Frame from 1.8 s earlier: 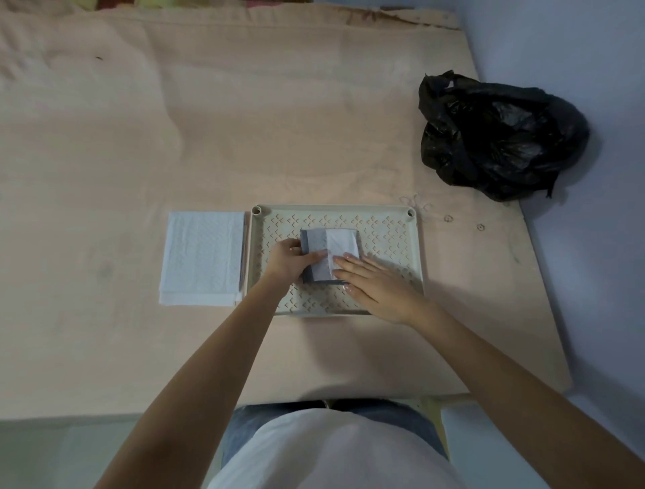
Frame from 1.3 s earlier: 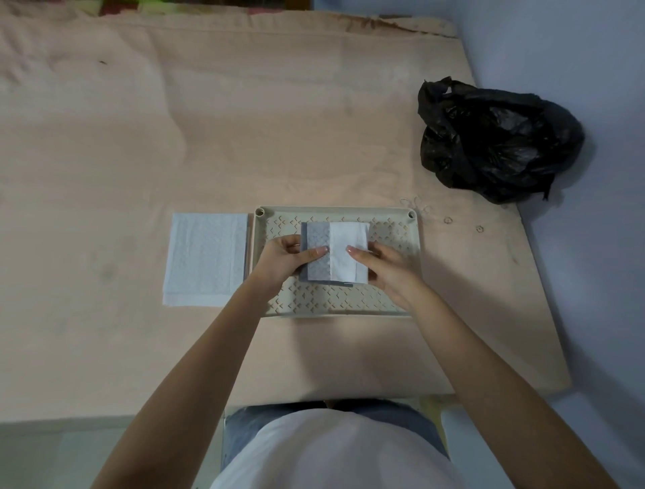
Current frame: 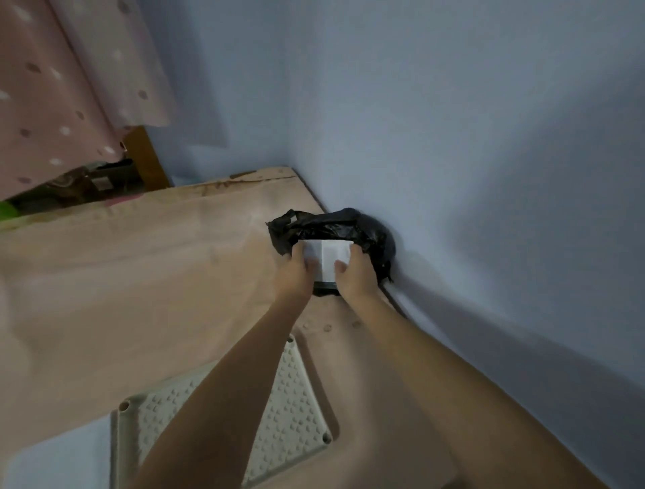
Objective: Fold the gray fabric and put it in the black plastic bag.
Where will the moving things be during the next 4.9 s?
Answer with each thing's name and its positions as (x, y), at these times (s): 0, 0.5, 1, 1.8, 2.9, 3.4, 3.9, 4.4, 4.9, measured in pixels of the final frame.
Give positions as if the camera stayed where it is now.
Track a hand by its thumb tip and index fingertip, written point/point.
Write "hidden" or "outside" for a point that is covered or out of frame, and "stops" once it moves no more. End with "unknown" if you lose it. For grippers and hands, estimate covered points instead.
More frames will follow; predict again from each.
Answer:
small folded gray and white fabric: (326, 261) (330, 244) (328, 253) (330, 259) (339, 256) stops
black plastic bag: (338, 234) (338, 234) (338, 234) (338, 234) (336, 258) (340, 253) (345, 252) (336, 256) (344, 252)
left hand: (309, 257)/(302, 243) (316, 251)/(313, 240) (329, 267)/(324, 246) (327, 274)/(322, 252) (285, 230)/(285, 228) (283, 232)/(283, 232) (279, 206)/(281, 202) (218, 195)/(222, 194) (222, 200)/(226, 199)
right hand: (340, 259)/(351, 246) (339, 250)/(344, 239) (328, 263)/(330, 243) (321, 269)/(330, 255) (377, 298)/(374, 304) (398, 278)/(396, 277) (410, 252)/(397, 261) (417, 252)/(410, 258) (429, 237)/(435, 231)

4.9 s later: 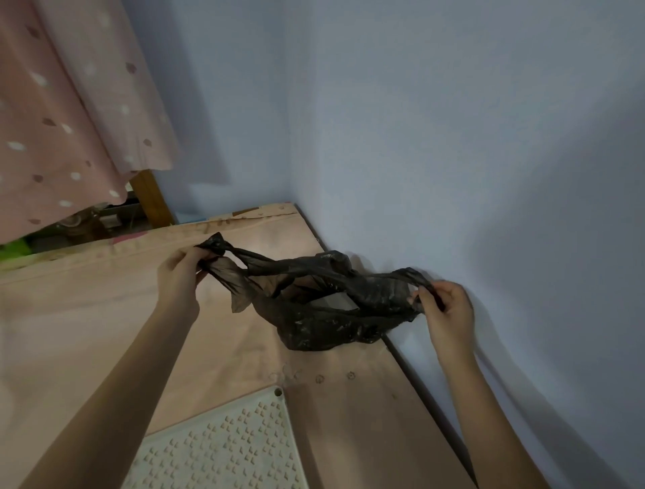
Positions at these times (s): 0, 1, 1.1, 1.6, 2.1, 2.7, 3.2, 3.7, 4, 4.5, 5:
black plastic bag: (330, 305) (344, 292) (347, 293) (346, 308) (341, 314) (339, 317) (338, 315) (340, 312) (337, 312) (338, 308) (343, 313)
left hand: (206, 252)/(209, 251) (289, 228)/(310, 205) (296, 233)/(314, 203) (317, 258)/(313, 252) (343, 273)/(347, 269) (330, 261)/(346, 269) (317, 259)/(345, 273) (340, 282)/(342, 265) (349, 302)/(340, 318) (354, 306)/(345, 318) (342, 282)/(346, 276)
right hand: (421, 289)/(427, 283) (415, 212)/(406, 231) (403, 221)/(391, 227) (378, 251)/(380, 263) (344, 269)/(337, 266) (346, 262)/(330, 269) (350, 261)/(336, 273) (352, 257)/(339, 265) (345, 262)/(335, 275) (347, 266)/(335, 276) (359, 266)/(347, 270)

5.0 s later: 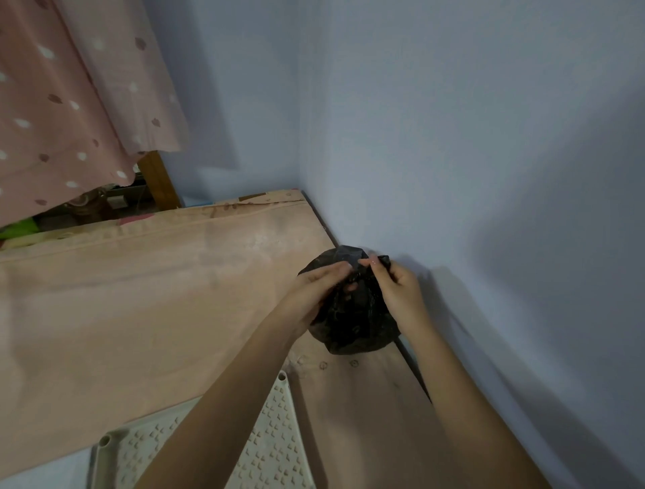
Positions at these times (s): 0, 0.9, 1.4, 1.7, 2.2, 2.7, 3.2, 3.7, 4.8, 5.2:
black plastic bag: (351, 302) (344, 294) (340, 298) (339, 297) (344, 296) (343, 299) (345, 294) (341, 298) (337, 286) (333, 274)
left hand: (352, 271)/(355, 265) (276, 279)/(272, 278) (296, 292)/(305, 291) (300, 286)/(304, 290) (285, 290)/(285, 296) (270, 298)/(266, 312) (340, 301)/(341, 279) (329, 307)/(331, 286) (323, 331)/(334, 295) (327, 319)/(334, 282)
right hand: (370, 256)/(356, 259) (422, 295)/(410, 305) (384, 305)/(381, 312) (389, 305)/(383, 310) (410, 310)/(401, 315) (401, 352)/(393, 352) (352, 308)/(360, 286) (348, 322)/(353, 302) (350, 346)/(358, 313) (349, 334)/(356, 304)

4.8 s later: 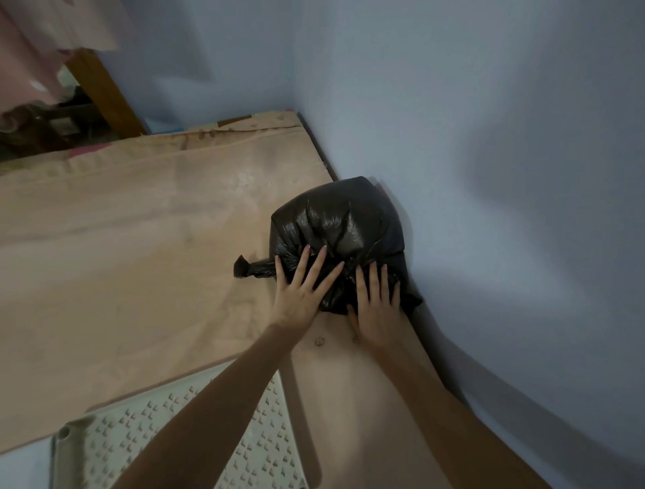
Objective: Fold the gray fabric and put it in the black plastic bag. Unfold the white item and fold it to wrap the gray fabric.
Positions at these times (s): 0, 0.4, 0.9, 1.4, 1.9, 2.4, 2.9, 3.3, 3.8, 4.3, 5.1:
black plastic bag: (339, 244) (336, 228) (341, 210) stops
white sheet with gray panel: (26, 467) (26, 467) (26, 467) (26, 467) (26, 467) (26, 467) (58, 473) (69, 466) outside outside outside
left hand: (321, 301)/(334, 260) (326, 285)/(335, 242) (305, 316)/(302, 281) (224, 399)/(215, 384) outside outside outside outside outside outside outside
right hand: (352, 317)/(363, 278) (351, 302)/(361, 267) (334, 327)/(350, 300) (256, 397)/(275, 370) outside outside outside outside outside outside outside

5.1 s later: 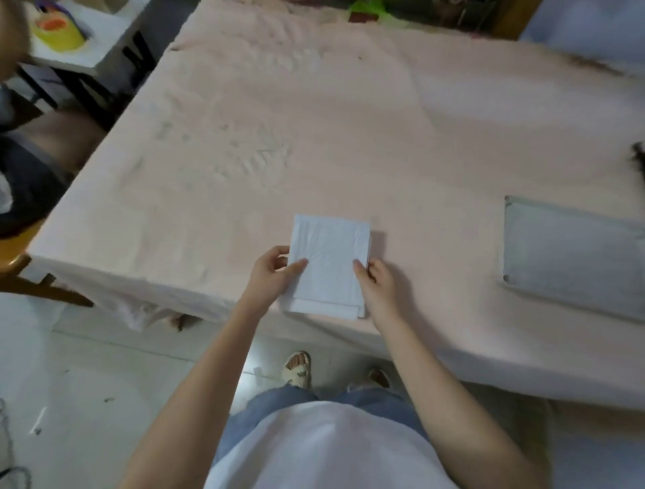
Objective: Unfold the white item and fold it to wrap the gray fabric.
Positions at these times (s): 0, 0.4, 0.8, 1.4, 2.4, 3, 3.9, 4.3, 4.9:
white sheet with gray panel: (328, 266) (333, 271) (336, 274) (336, 272) (334, 268) (342, 244) (341, 246) (341, 247) (343, 238)
left hand: (304, 260)/(301, 254) (310, 262)/(307, 256) (314, 267)/(307, 259) (319, 292)/(322, 257) (313, 268)/(322, 254) (326, 206)/(323, 196) (332, 199)/(321, 184) (327, 222)/(336, 196) (335, 170)/(330, 177)
right hand: (354, 264)/(356, 276) (356, 274)/(359, 271) (356, 279)/(363, 275) (345, 299)/(355, 263) (350, 286)/(355, 258) (372, 211)/(377, 210) (371, 207)/(389, 200) (363, 231)/(367, 202) (365, 203)/(373, 186)

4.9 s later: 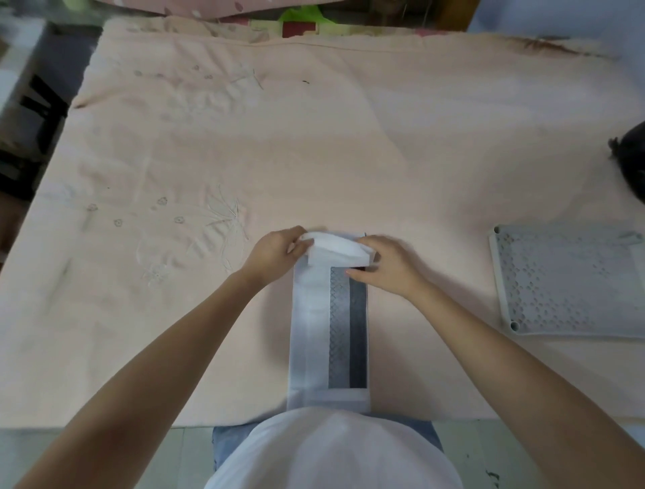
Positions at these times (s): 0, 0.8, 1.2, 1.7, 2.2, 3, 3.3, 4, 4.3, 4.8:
white sheet with gray panel: (331, 321) (329, 283) (331, 280) (330, 283) (330, 294) (330, 298) (329, 299) (329, 300) (321, 297) (264, 298)
left hand: (306, 241)/(301, 249) (304, 205)/(296, 197) (308, 191)/(296, 178) (305, 187)/(301, 183) (323, 219)/(312, 219) (329, 225)/(318, 227) (328, 224)/(325, 224) (316, 212)/(318, 217) (276, 199)/(279, 203) (192, 205)/(193, 208)
right hand: (347, 272)/(352, 246) (352, 206)/(361, 190) (355, 185)/(368, 163) (355, 201)/(360, 196) (308, 275)/(332, 260) (329, 278)/(336, 280) (314, 295)/(341, 286) (319, 343)/(325, 338) (280, 349)/(282, 340) (175, 350)/(181, 345)

